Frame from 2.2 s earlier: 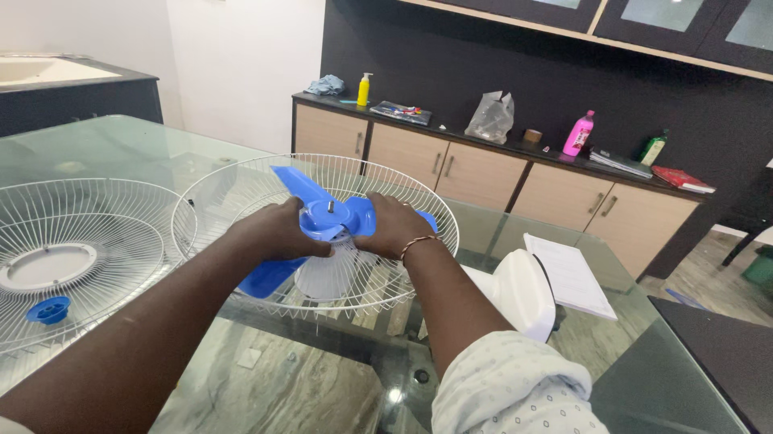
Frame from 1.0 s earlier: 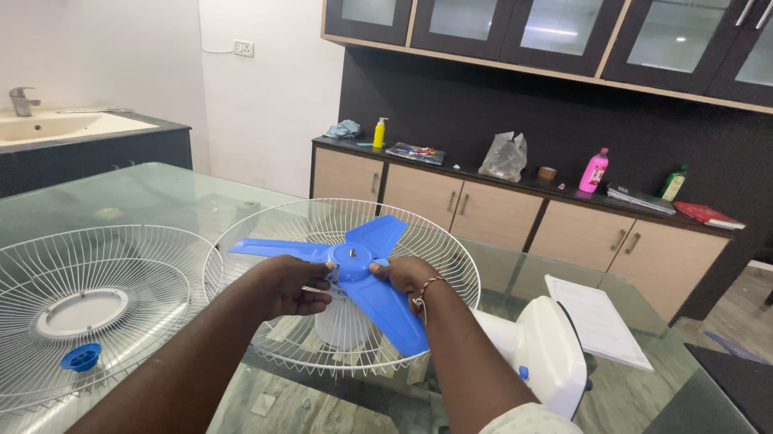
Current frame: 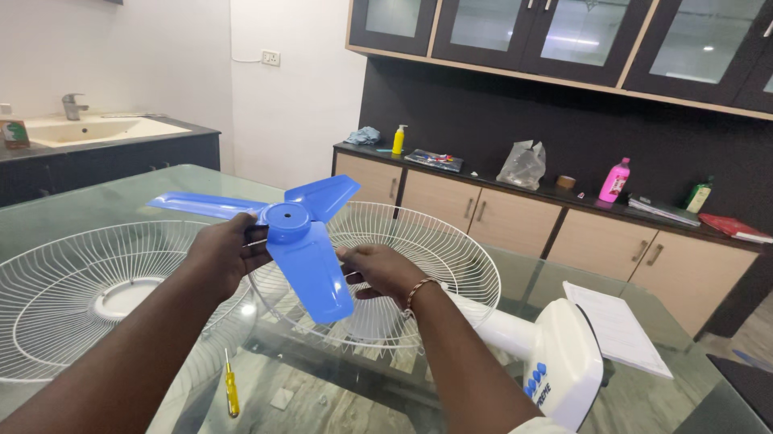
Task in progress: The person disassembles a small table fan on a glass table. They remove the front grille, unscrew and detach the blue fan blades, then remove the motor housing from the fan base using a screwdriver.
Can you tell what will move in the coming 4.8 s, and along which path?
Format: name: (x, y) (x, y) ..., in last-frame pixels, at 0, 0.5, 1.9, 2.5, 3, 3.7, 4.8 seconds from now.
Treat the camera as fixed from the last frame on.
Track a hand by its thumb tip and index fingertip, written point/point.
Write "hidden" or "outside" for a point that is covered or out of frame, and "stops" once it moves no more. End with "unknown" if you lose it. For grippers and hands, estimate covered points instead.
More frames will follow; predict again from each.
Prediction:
blue three-blade fan propeller: (287, 218) (178, 229) (126, 296) (133, 297) stops
white wire rear grille with perforated hub: (376, 268) (375, 271) (372, 275) (368, 283) stops
left hand: (249, 216)/(260, 223) (134, 239)/(146, 244) (149, 286)/(143, 300) (328, 254)/(328, 239) (369, 289)/(366, 256) (373, 285)/(376, 254) (363, 291)/(353, 264)
right hand: (339, 251)/(337, 266) (341, 320)/(347, 283) (353, 311)/(353, 285) (358, 314)/(354, 301) (382, 282)/(394, 263) (369, 282)/(391, 269) (394, 273)/(393, 273)

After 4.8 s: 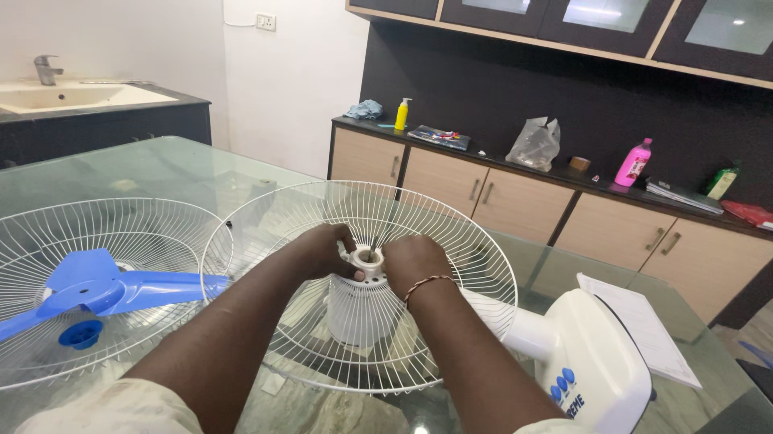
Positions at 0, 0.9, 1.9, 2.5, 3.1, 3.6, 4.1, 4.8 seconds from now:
left hand: (358, 283)/(348, 252) (345, 276)/(342, 266) (347, 275)/(342, 265) (352, 272)/(359, 248) (354, 278)/(368, 244) (351, 274)/(362, 247) (344, 274)/(344, 264) (352, 271)/(353, 232)
right hand: (393, 265)/(393, 264) (385, 269)/(381, 259) (371, 274)/(389, 268) (354, 276)/(394, 274) (360, 268)/(387, 261) (373, 265)/(391, 268) (367, 267)/(399, 271) (361, 274)/(402, 270)

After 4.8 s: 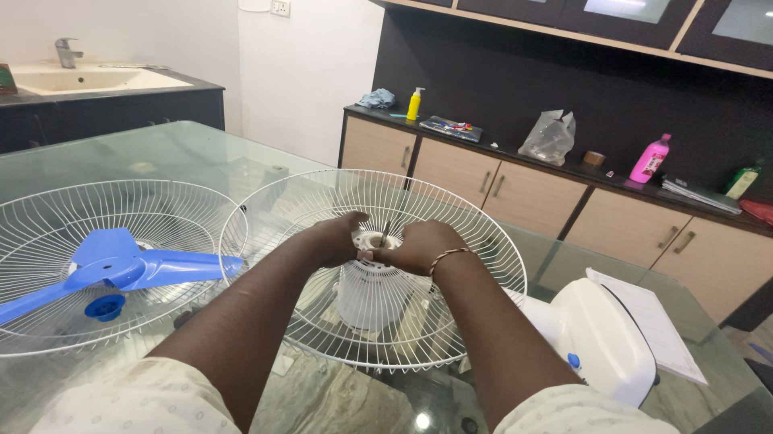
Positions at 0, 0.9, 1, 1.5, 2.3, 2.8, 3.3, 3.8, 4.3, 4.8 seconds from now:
left hand: (363, 259)/(364, 220) (363, 258)/(365, 218) (361, 260)/(364, 238) (360, 261)/(354, 241) (365, 257)/(362, 220) (361, 262)/(354, 246) (360, 261)/(364, 229) (359, 262)/(351, 248) (364, 261)/(362, 222) (391, 245)/(371, 230)
right hand: (372, 261)/(413, 259) (392, 257)/(412, 261) (390, 258)/(414, 261) (396, 255)/(406, 249) (381, 257)/(413, 260) (396, 254)/(406, 253) (384, 257)/(412, 258) (402, 255)/(408, 251) (408, 256)/(411, 250) (406, 262)/(407, 252)

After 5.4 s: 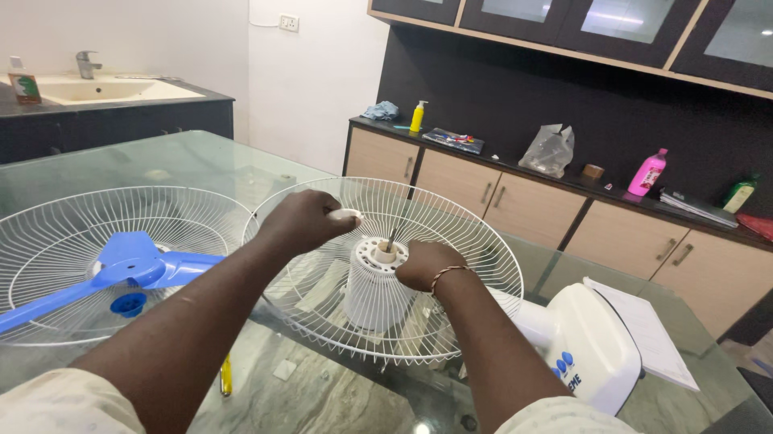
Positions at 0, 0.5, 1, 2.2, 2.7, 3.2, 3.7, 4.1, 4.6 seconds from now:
white plastic lock nut: (344, 217) (213, 215) (163, 282) (156, 300) stops
white wire rear grille with perforated hub: (382, 257) (383, 258) (386, 256) (383, 259) (384, 260) (377, 257) (384, 254) (363, 191) (212, 209)
yellow screwdriver: (226, 371) (226, 371) (226, 371) (222, 361) (228, 269) (236, 277) (245, 273) (205, 231) (6, 261)
white fan body with motor and base: (517, 315) (517, 315) (517, 315) (517, 315) (517, 315) (517, 315) (517, 315) (517, 315) (482, 321)
left hand: (357, 224)/(337, 219) (229, 219)/(202, 211) (179, 292)/(154, 277) (244, 348)/(235, 332) (234, 234)/(237, 239) (259, 251)/(249, 249) (263, 246)/(262, 252) (224, 188)/(226, 199) (33, 234)/(46, 245)
right hand: (408, 273)/(413, 260) (404, 274)/(412, 260) (407, 275)/(413, 262) (403, 282)/(409, 268) (409, 287)/(409, 263) (424, 283)/(427, 263) (512, 290)/(515, 279) (515, 204)/(492, 208) (404, 246)/(405, 239)

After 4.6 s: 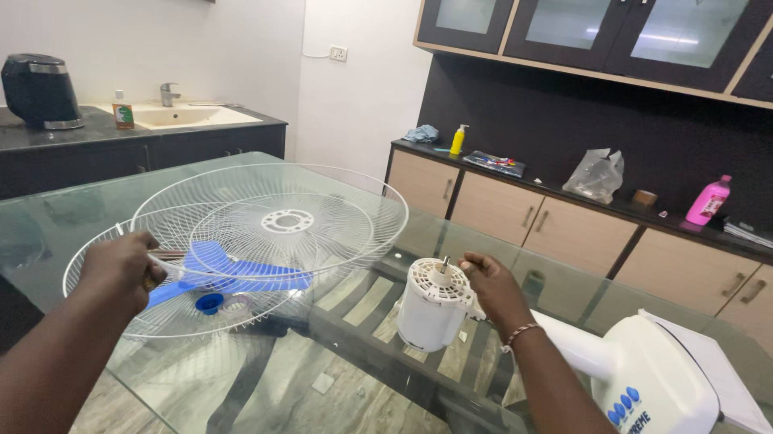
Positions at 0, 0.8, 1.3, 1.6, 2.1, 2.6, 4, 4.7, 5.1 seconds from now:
white wire rear grille with perforated hub: (286, 221) (216, 255) (222, 250) stops
yellow screwdriver: (133, 259) (103, 323) (59, 267) hidden hidden hidden hidden (404, 276) (421, 268)
white fan body with motor and base: (550, 338) (537, 343) (541, 344) (548, 348) (552, 345) (554, 336) (560, 342) (565, 349) (571, 350)
left hand: (149, 238)/(156, 247) (101, 284)/(104, 304) (107, 264)/(51, 260) (292, 295)/(277, 276) (433, 379)/(397, 312) (436, 369)/(405, 311) (381, 340)/(382, 327) (409, 278)/(422, 267) (416, 249)/(420, 247)
right hand: (462, 262)/(461, 255) (444, 307)/(439, 307) (449, 325)/(442, 320) (448, 320)/(441, 317) (448, 303)/(440, 306) (465, 297)/(459, 281) (486, 309)/(483, 298) (490, 322)/(481, 310) (496, 310)/(492, 292)

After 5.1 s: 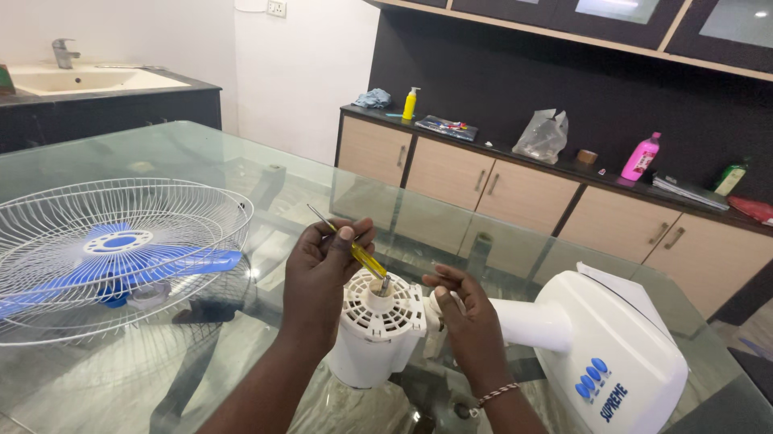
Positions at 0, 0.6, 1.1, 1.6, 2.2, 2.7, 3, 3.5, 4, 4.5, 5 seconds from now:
yellow screwdriver: (354, 248) (392, 264) (433, 288) (471, 372) (441, 368) (435, 363) (424, 353) (424, 347) (438, 325) (453, 301) (428, 379)
white fan body with motor and base: (513, 322) (513, 322) (512, 321) (500, 318) (500, 318) (502, 317) (500, 315) (503, 316) (521, 325) (531, 324) (500, 317)
left hand: (345, 228)/(351, 224) (393, 253)/(396, 248) (421, 319)/(409, 265) (407, 336)/(413, 298) (411, 336)/(414, 299) (414, 335)/(414, 297) (410, 334)/(412, 300) (407, 336)/(415, 300) (409, 338)/(414, 306) (408, 338)/(415, 305) (405, 336)/(416, 299)
right hand: (439, 287)/(435, 268) (427, 288)/(424, 257) (422, 295)/(424, 266) (464, 386)/(452, 340) (439, 389)/(430, 348) (431, 392)/(426, 345) (424, 362)/(422, 332) (411, 376)/(416, 347) (434, 325)/(428, 316) (430, 307)/(431, 302) (430, 391)/(414, 356)

